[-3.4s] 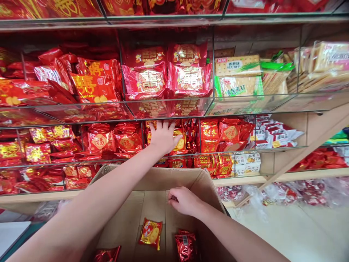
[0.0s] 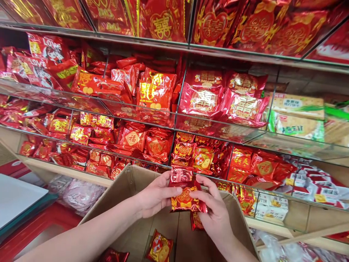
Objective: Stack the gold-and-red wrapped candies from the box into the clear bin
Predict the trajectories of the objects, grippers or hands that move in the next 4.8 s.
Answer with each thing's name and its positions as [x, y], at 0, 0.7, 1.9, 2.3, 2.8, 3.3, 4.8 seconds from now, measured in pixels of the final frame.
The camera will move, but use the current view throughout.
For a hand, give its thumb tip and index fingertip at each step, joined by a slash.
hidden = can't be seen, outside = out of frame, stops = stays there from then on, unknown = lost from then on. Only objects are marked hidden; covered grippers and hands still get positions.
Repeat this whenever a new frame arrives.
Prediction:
red candy packet with gold heart: [185, 198] [189, 189] [190, 191] [190, 192] [189, 188] [201, 168] hidden
red candy packet with gold heart: [181, 176] [175, 175] [176, 179] [176, 179] [174, 177] [174, 172] [169, 168]
left hand: [183, 185]/[185, 175] [174, 172]/[178, 171] [185, 188]/[181, 176] [185, 188]/[182, 177] [183, 184]/[180, 174] [177, 171]/[175, 167] [172, 168]/[169, 166]
right hand: [200, 200]/[191, 194] [196, 194]/[193, 193] [195, 195]/[191, 188] [196, 196]/[192, 191] [196, 200]/[202, 178] [202, 182]/[204, 172] [205, 146]/[199, 137]

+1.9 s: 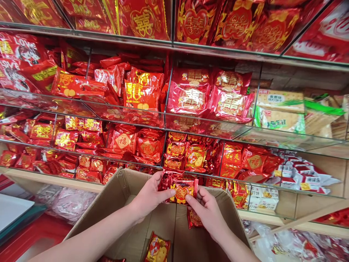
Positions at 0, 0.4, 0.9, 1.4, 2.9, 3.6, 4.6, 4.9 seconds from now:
red candy packet with gold heart: [183, 191] [183, 192] [182, 188] [194, 167] hidden hidden hidden hidden
red candy packet with gold heart: [168, 180] [168, 180] [166, 179] [166, 173] [162, 170] [161, 170] [173, 176] [177, 184]
left hand: [177, 189]/[174, 177] [177, 189]/[174, 177] [176, 185]/[173, 175] [169, 172]/[167, 168] [164, 170]/[162, 167] [164, 171]/[162, 165] [173, 180]/[169, 159] [174, 183]/[173, 170]
right hand: [188, 195]/[185, 188] [189, 196]/[186, 191] [189, 200]/[195, 178] [195, 181]/[196, 171] [196, 145]/[190, 136] [199, 151]/[192, 140] [190, 180]/[189, 169] [181, 186]/[183, 181]

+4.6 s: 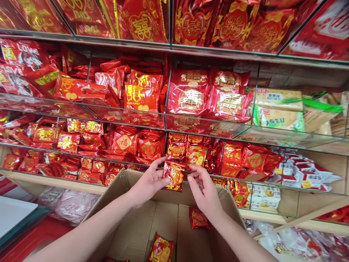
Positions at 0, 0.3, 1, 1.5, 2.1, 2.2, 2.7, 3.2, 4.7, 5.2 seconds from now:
red and yellow candy packet: [161, 250] [161, 250] [161, 250] [161, 250] [161, 250] [161, 250] [161, 250] [161, 250] hidden [178, 199]
red candy packet with gold heart: [174, 175] [178, 184] [214, 154] [190, 143] hidden hidden hidden hidden hidden hidden
left hand: [174, 179]/[169, 159] [175, 182]/[174, 170] [163, 176]/[167, 168] [161, 177]/[167, 170] [161, 177]/[168, 172] stops
right hand: [191, 180]/[189, 168] [182, 185]/[184, 181] [213, 162]/[223, 149] [191, 147]/[200, 138] [184, 141]/[180, 137] [186, 141]/[181, 135] [187, 143]/[181, 133] [168, 157]/[174, 138] [188, 232]/[188, 221] [184, 202]/[185, 200]

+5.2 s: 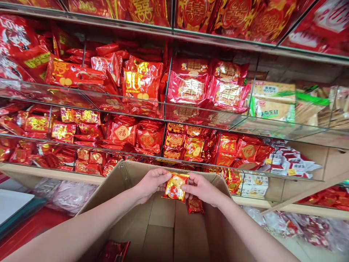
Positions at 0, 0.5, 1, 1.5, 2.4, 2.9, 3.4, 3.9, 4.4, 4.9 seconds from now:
red and yellow candy packet: [176, 186] [179, 183] [180, 143] [196, 131] stops
small red and gold candy packet: [195, 205] [195, 205] [195, 205] [195, 205] [195, 205] [195, 205] [188, 208] [179, 208] [179, 185] [208, 162]
left hand: [173, 175]/[170, 179] [177, 185]/[178, 176] [178, 150]/[175, 143] [191, 126]/[189, 127] [192, 131]/[188, 131] [186, 182]/[184, 184] unknown
right hand: [181, 188]/[182, 186] [182, 188]/[181, 181] [197, 163]/[196, 157] [200, 148]/[197, 135] [203, 151]/[199, 141] [197, 202]/[200, 200] [195, 219]/[186, 201] [186, 224]/[179, 201] [184, 191]/[179, 180] [210, 164]/[215, 154]

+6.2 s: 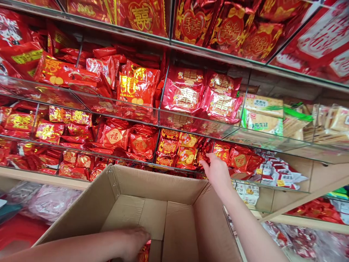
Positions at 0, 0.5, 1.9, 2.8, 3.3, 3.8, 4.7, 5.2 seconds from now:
red candy packet with gold pattern: [144, 252] [142, 258] [202, 172] [201, 157] [201, 161] [201, 161] hidden hidden
red and gold candy packet: hidden hidden hidden hidden hidden [113, 254] [191, 167] [173, 145]
left hand: outside/[148, 249] outside [166, 194]/[167, 190] [165, 215]/[167, 214] unknown
right hand: [203, 160]/[206, 155] [203, 160]/[206, 155] [206, 175]/[213, 160] [198, 165]/[203, 168] [198, 178]/[201, 172] [195, 178]/[199, 169] [194, 181]/[192, 183] [177, 156]/[176, 153]

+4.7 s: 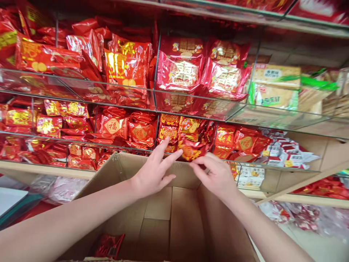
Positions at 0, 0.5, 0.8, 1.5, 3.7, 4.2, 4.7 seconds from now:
shiny dark red candy packet: [109, 246] [109, 246] [109, 246] [109, 246] hidden [175, 179] [178, 170]
red and gold candy packet: [191, 150] [172, 130] [176, 133] hidden [173, 129] stops
left hand: [172, 172]/[182, 152] [165, 137]/[172, 124] [174, 140]/[178, 126] [176, 151]/[172, 131] unknown
right hand: [195, 165]/[193, 167] [177, 142]/[176, 139] [179, 145]/[181, 132] [175, 154]/[178, 138] [181, 170]/[181, 163] [180, 164]/[180, 162] [180, 168]/[183, 162]

